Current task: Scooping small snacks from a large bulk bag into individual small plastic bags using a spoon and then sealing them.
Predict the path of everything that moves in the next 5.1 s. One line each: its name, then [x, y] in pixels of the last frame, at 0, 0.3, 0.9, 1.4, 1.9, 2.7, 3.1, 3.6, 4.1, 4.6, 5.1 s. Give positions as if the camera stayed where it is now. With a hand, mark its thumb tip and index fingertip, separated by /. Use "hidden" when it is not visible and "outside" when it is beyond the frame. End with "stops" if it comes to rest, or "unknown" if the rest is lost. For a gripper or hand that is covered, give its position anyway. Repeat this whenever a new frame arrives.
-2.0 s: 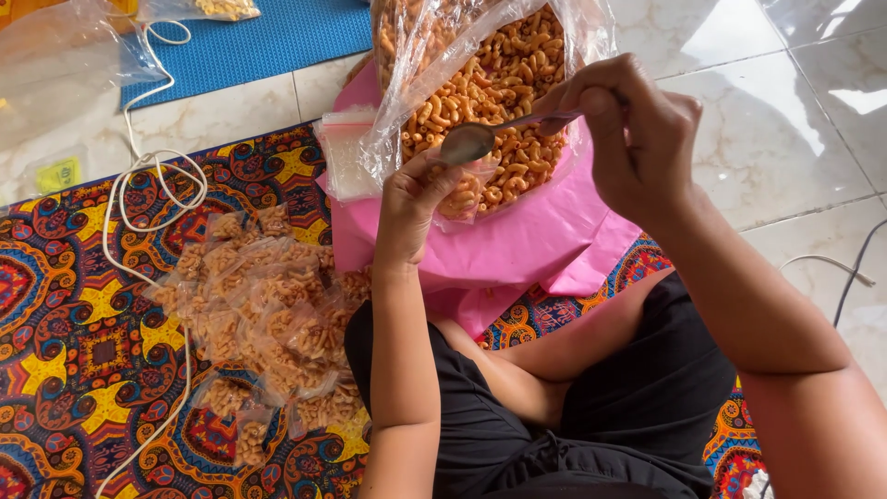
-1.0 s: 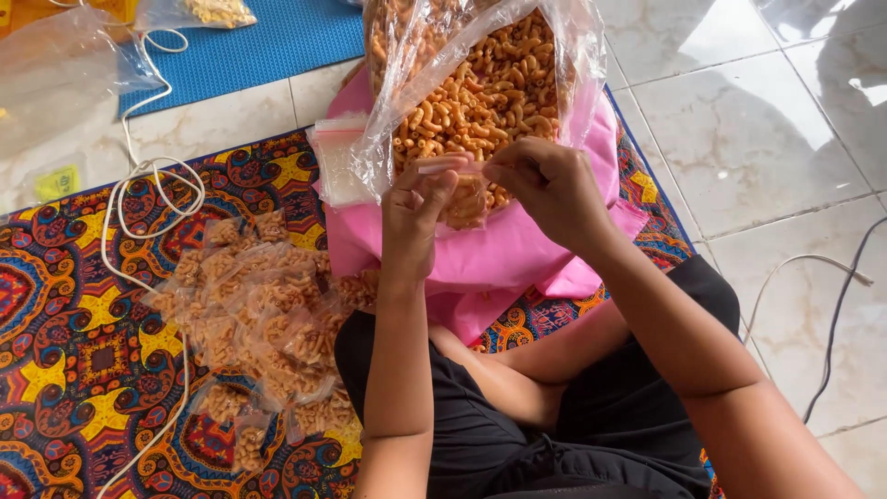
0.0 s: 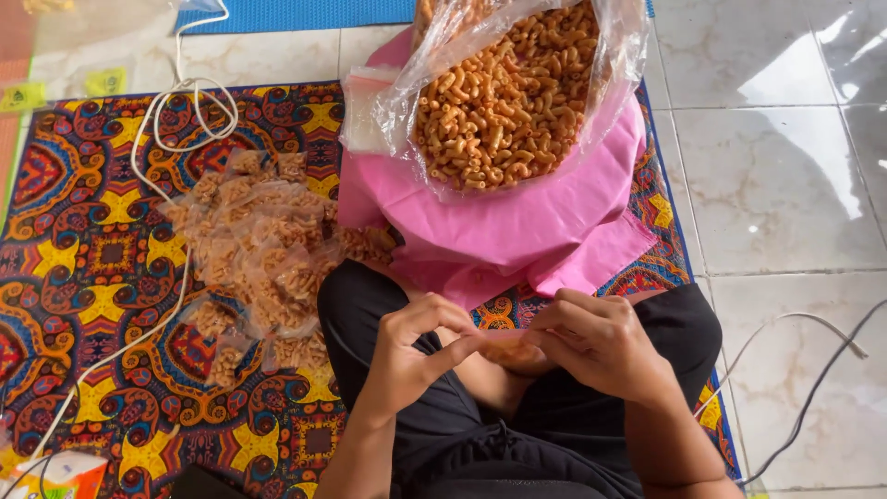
metal spoon: hidden hidden [596, 277] [633, 276] [650, 219] [626, 205] [611, 196] [597, 203] [583, 210] [570, 216] [571, 218]
small clear zip bag: [507, 348] [483, 339] hidden hidden hidden hidden hidden hidden hidden hidden hidden
small clear zip bag: hidden hidden hidden [380, 117] [389, 115] [488, 181] [526, 135] [568, 145] [562, 126] [547, 144] [524, 160]
left hand: [478, 346]/[474, 336] [463, 344]/[460, 336] [310, 195]/[285, 174] [364, 122]/[359, 119] [366, 119]/[361, 102] [453, 172]/[465, 165] [532, 199]/[529, 184] [540, 196]/[535, 198] [528, 197]/[531, 184] [528, 191]/[524, 188] [531, 192]/[518, 199]
right hand: [538, 333]/[536, 336] [519, 331]/[515, 329] [606, 270]/[578, 253] [708, 266]/[678, 254] [755, 228]/[729, 215] [512, 167]/[511, 160] [563, 160]/[565, 158] [540, 197]/[546, 198] [530, 194]/[535, 169] [531, 201]/[535, 172] [537, 200]/[536, 175]

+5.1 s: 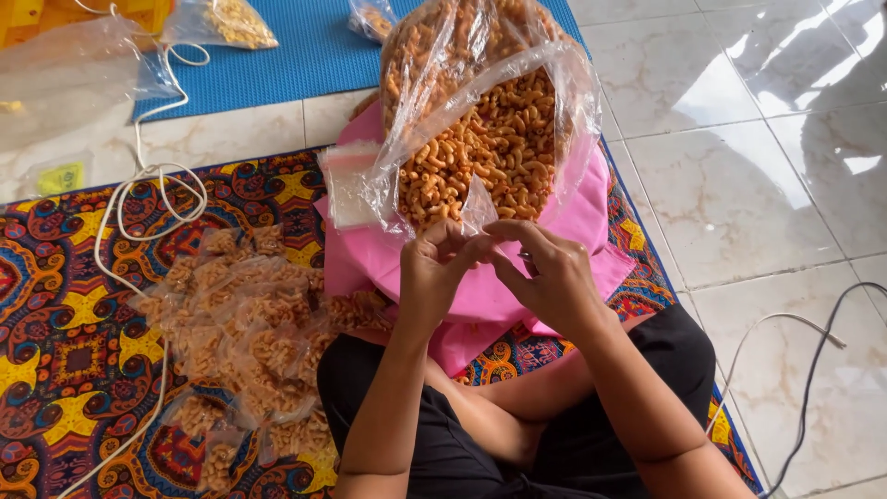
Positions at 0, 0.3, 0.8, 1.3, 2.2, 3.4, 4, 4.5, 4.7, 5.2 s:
metal spoon: [529, 263] hidden hidden hidden hidden hidden hidden [561, 209] [553, 133] [526, 162]
small clear zip bag: [477, 212] [472, 216] [465, 225] [473, 217] [472, 221] [469, 284] [470, 286] [470, 267] [456, 249] [439, 240]
left hand: [488, 241]/[476, 247] [490, 243]/[488, 241] [481, 232]/[481, 243] [484, 234]/[483, 247] [479, 238]/[479, 250] [463, 247]/[496, 241] [470, 261]/[495, 254] [461, 248]/[483, 242] [443, 227]/[472, 216] [419, 223]/[447, 198]
right hand: [495, 250]/[490, 227] [504, 240]/[492, 226] [490, 239]/[483, 227] [496, 229]/[489, 221] [505, 237]/[489, 233] [493, 298]/[498, 263] [484, 289]/[499, 279] [529, 187]/[545, 208] [600, 102]/[577, 108] [573, 149]/[559, 150]

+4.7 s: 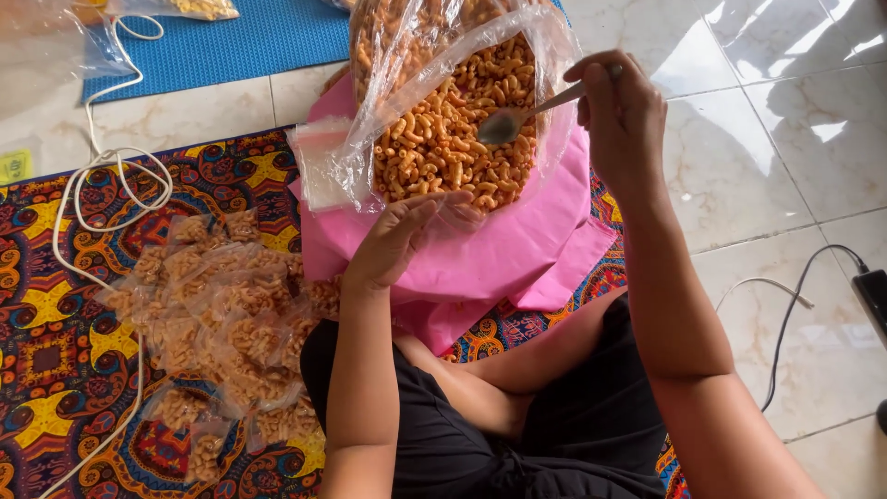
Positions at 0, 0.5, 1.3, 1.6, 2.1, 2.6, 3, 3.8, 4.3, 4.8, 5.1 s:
metal spoon: [546, 105] [516, 138] [507, 81] [559, 72] [509, 127] [536, 93] [496, 96] [474, 161] [496, 152] [493, 158] [547, 122]
small clear zip bag: [446, 230] [429, 221] [441, 169] [436, 159] [412, 183] [438, 195] [441, 194] [450, 192] [453, 198] [456, 202] [438, 205]
left hand: [433, 208]/[462, 196] [408, 204]/[435, 177] [427, 136]/[445, 135] [415, 127]/[436, 112] [389, 159]/[410, 134] [416, 171]/[437, 151] [417, 173]/[432, 148] [431, 178]/[451, 148] [449, 187]/[464, 155] [449, 203]/[461, 160] [420, 180]/[452, 157]
right hand: [595, 71]/[571, 78] [564, 123]/[549, 125] [557, 51]/[549, 43] [628, 42]/[608, 38] [571, 105]/[554, 110] [619, 45]/[596, 53] [548, 55]/[531, 54] [502, 144]/[481, 148] [540, 116]/[520, 106] [526, 113]/[501, 111] [661, 62]/[632, 45]

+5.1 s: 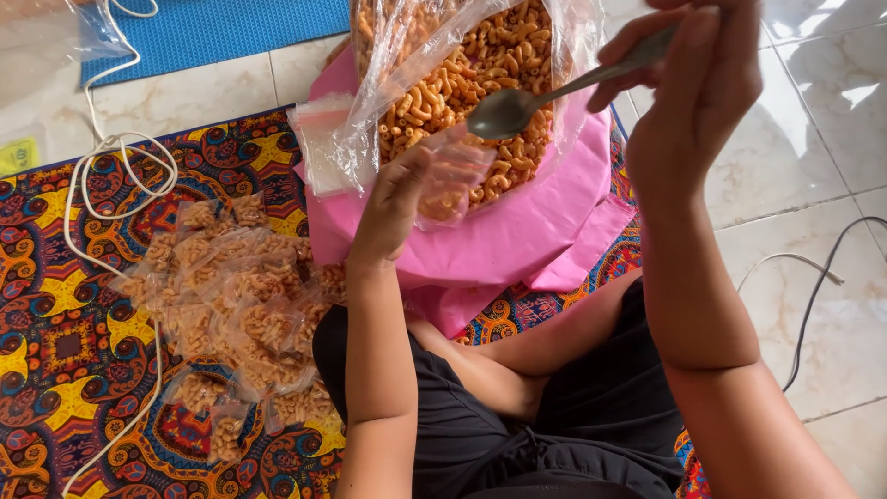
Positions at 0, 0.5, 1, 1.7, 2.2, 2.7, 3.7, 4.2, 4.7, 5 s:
metal spoon: [571, 87] [530, 120] [560, 79] [498, 76] [571, 75] [530, 104] [523, 67] [515, 151] [517, 135] [557, 127]
small clear zip bag: [450, 182] [424, 171] [447, 174] [446, 169] [430, 160] [436, 160] [442, 163] [407, 153] [398, 150] [410, 161]
left hand: [431, 155]/[464, 130] [397, 156]/[413, 116] [430, 147]/[444, 108] [420, 145]/[440, 118] [412, 146]/[423, 105] [409, 143]/[424, 102] [415, 138]/[436, 106] [361, 123]/[386, 96] [354, 126]/[380, 100] [372, 133]/[395, 105]
right hand: [707, 13]/outside [585, 99]/[572, 106] [658, 48]/[634, 54] [572, 32]/[544, 36] [669, 12]/[641, 14] [583, 90]/[571, 91] [630, 57]/[603, 37] [573, 98]/[562, 111] [566, 82]/[558, 97] [627, 72]/[602, 79]

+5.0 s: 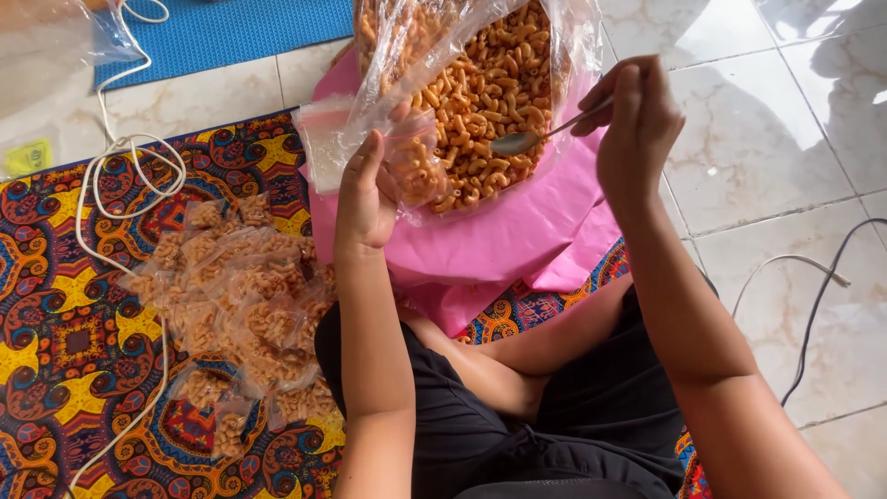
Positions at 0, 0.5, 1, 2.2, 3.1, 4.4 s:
metal spoon: [561, 128] [517, 123] [566, 75] [512, 115] [527, 123] [543, 109]
small clear zip bag: [416, 162] [442, 166] [462, 173] [470, 173] [474, 175] [442, 165]
left hand: [379, 136]/[401, 107] [418, 143]/[439, 115] [442, 151]/[459, 124] [448, 157]/[476, 165] [457, 166]/[475, 138] [418, 148]/[431, 109]
right hand: [630, 72]/[606, 80] [578, 114]/[568, 118] [661, 45]/[637, 48] [551, 77]/[535, 84] [588, 65]/[569, 70] [604, 104]/[592, 108]

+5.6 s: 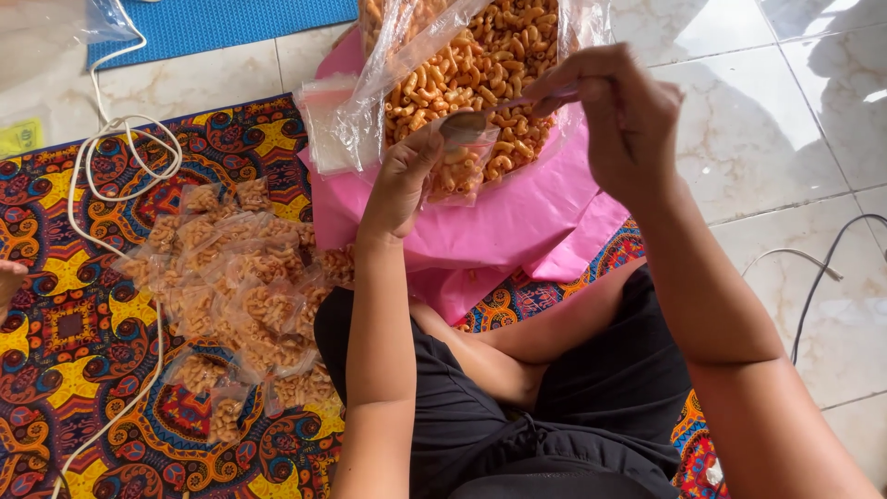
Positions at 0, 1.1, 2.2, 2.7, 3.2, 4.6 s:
metal spoon: [507, 104] [520, 115] [527, 77] [512, 104] [569, 65] [563, 71]
small clear zip bag: [460, 165] [420, 151] [450, 165] [457, 167] [435, 157] [441, 163]
left hand: [438, 141]/[465, 119] [388, 126]/[414, 100] [424, 142]/[444, 137] [431, 145]/[449, 149] [408, 133]/[436, 107] [414, 140]/[442, 115]
right hand: [586, 75]/[565, 80] [574, 101]/[564, 103] [627, 41]/[607, 32] [588, 60]/[566, 65] [687, 10]/outside [665, 37]/[641, 40]

